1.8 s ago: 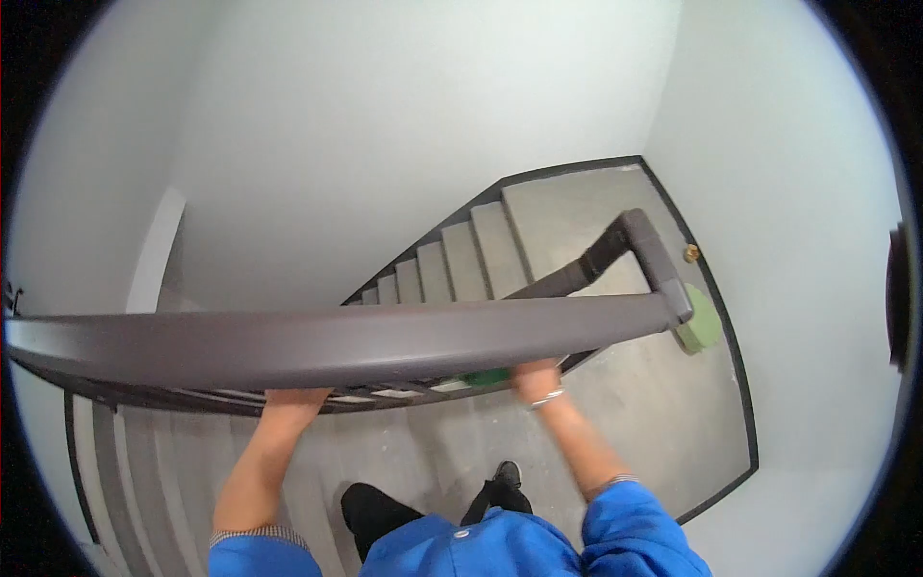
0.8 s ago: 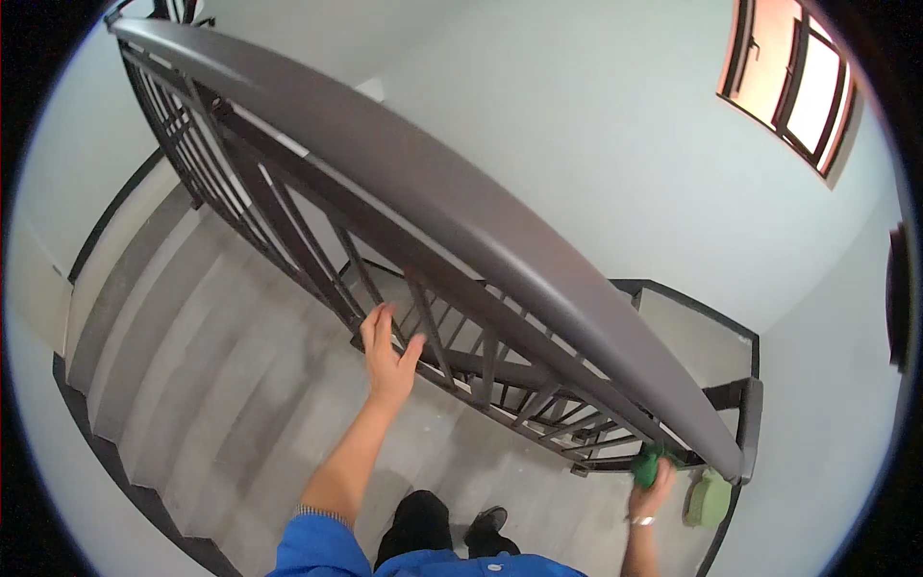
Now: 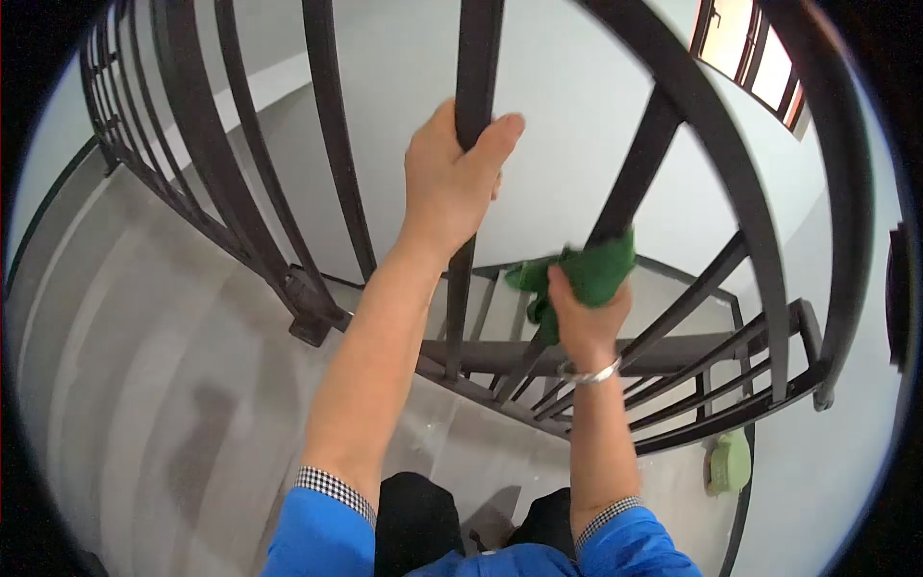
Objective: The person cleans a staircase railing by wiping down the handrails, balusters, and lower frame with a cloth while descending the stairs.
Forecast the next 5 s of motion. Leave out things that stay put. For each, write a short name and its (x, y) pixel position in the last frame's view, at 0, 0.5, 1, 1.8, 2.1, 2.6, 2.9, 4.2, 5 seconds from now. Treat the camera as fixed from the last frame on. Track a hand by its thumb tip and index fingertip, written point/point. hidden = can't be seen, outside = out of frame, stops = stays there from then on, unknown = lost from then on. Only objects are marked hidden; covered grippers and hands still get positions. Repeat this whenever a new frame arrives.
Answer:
green cleaning cloth: (580, 277) (507, 385) (497, 395) (538, 382) (478, 346) (520, 393) (522, 382) (551, 401) (561, 427)
left hand: (517, 119)/(495, 148) (531, 161)/(507, 183) (520, 132)/(504, 154) (505, 126)/(494, 144) (505, 120)/(487, 144) (509, 110)/(489, 150) (504, 115)/(487, 153) (587, 269)/(576, 258) (609, 256)/(597, 249)
right hand: (551, 274)/(573, 264) (499, 387)/(508, 377) (487, 403)/(507, 390) (529, 388)/(537, 374) (477, 344)/(473, 343) (528, 388)/(528, 386) (521, 390)/(528, 371) (547, 401)/(559, 389) (565, 427)/(575, 427)

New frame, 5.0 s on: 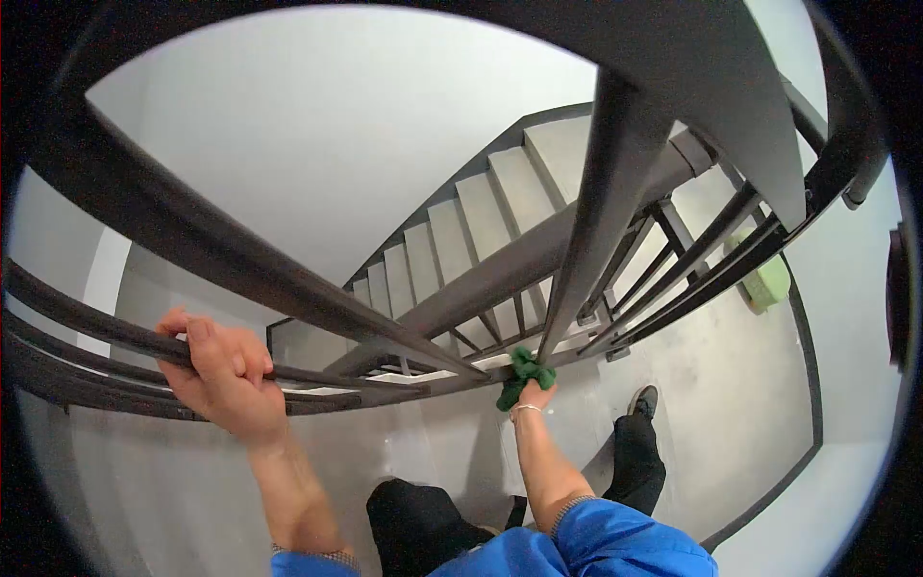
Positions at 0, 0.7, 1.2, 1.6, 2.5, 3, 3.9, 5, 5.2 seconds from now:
green cleaning cloth: (524, 376) (473, 359) (500, 368) (685, 371) (556, 368) (562, 385) (557, 374) (552, 356) (598, 399)
left hand: (187, 321)/(189, 312) (185, 332)/(183, 328) (219, 371)/(214, 357) (486, 415)/(446, 352) (429, 358)/(458, 345) (410, 358)/(441, 354) (411, 359)/(439, 352) (385, 409)/(424, 385) (416, 444)/(436, 440)
right hand: (528, 375)/(542, 366) (477, 363)/(475, 355) (509, 385)/(512, 372) (702, 406)/(672, 360) (569, 371)/(564, 356) (566, 389)/(568, 376) (565, 385)/(553, 373) (559, 367)/(560, 363) (617, 404)/(616, 384)

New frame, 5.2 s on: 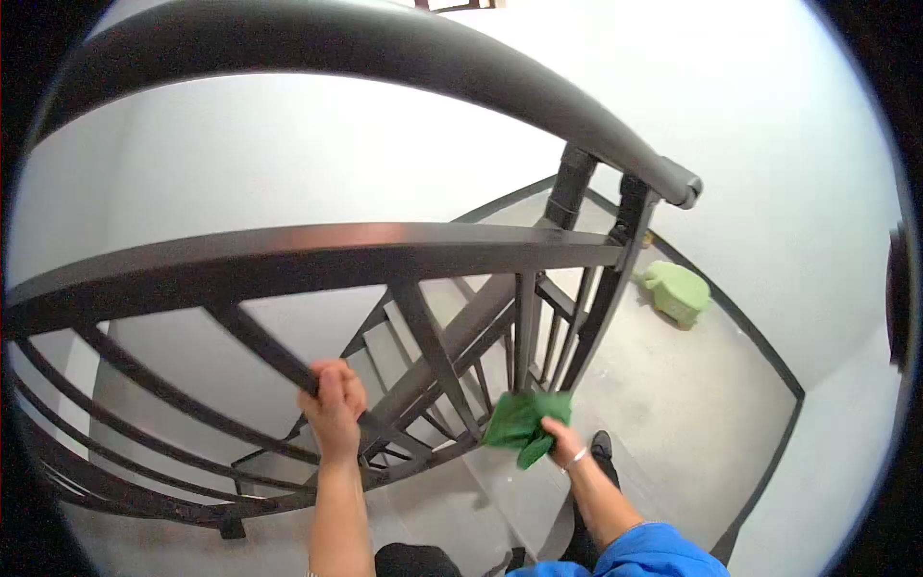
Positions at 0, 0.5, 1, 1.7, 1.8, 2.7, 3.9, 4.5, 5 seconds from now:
green cleaning cloth: (524, 423) (537, 299) (522, 396) (528, 402) (530, 401) (533, 404) (549, 390) (553, 359) (555, 324)
left hand: (325, 364)/(345, 382) (337, 343)/(345, 346) (450, 293)/(461, 295) (461, 255)/(471, 272) (465, 254)/(474, 269) (447, 263)/(454, 279) (459, 240)/(466, 259) (430, 304)/(441, 314) (437, 304)/(444, 316)
right hand: (542, 420)/(538, 407) (509, 298)/(518, 285) (515, 405)/(517, 390) (540, 406)/(541, 390) (542, 403)/(541, 389) (528, 414)/(531, 405) (547, 404)/(549, 389) (535, 361)/(553, 352) (549, 326)/(568, 316)

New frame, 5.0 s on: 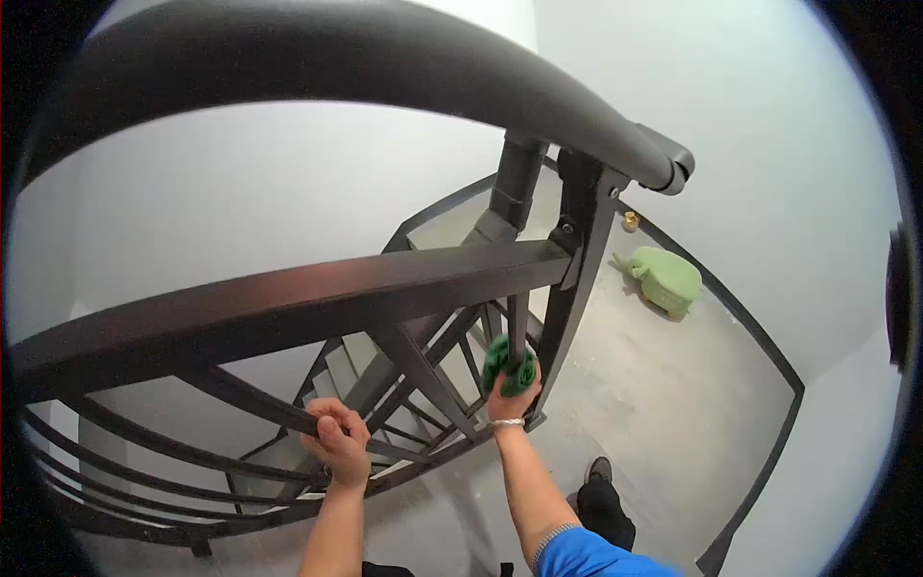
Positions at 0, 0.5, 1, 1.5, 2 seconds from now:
green cleaning cloth: (509, 366) (602, 246) (587, 289) (555, 386) (545, 274)
right hand: (502, 369)/(526, 355) (564, 287)/(615, 242) (553, 303)/(616, 270) (543, 394)/(567, 378) (524, 304)/(548, 260)

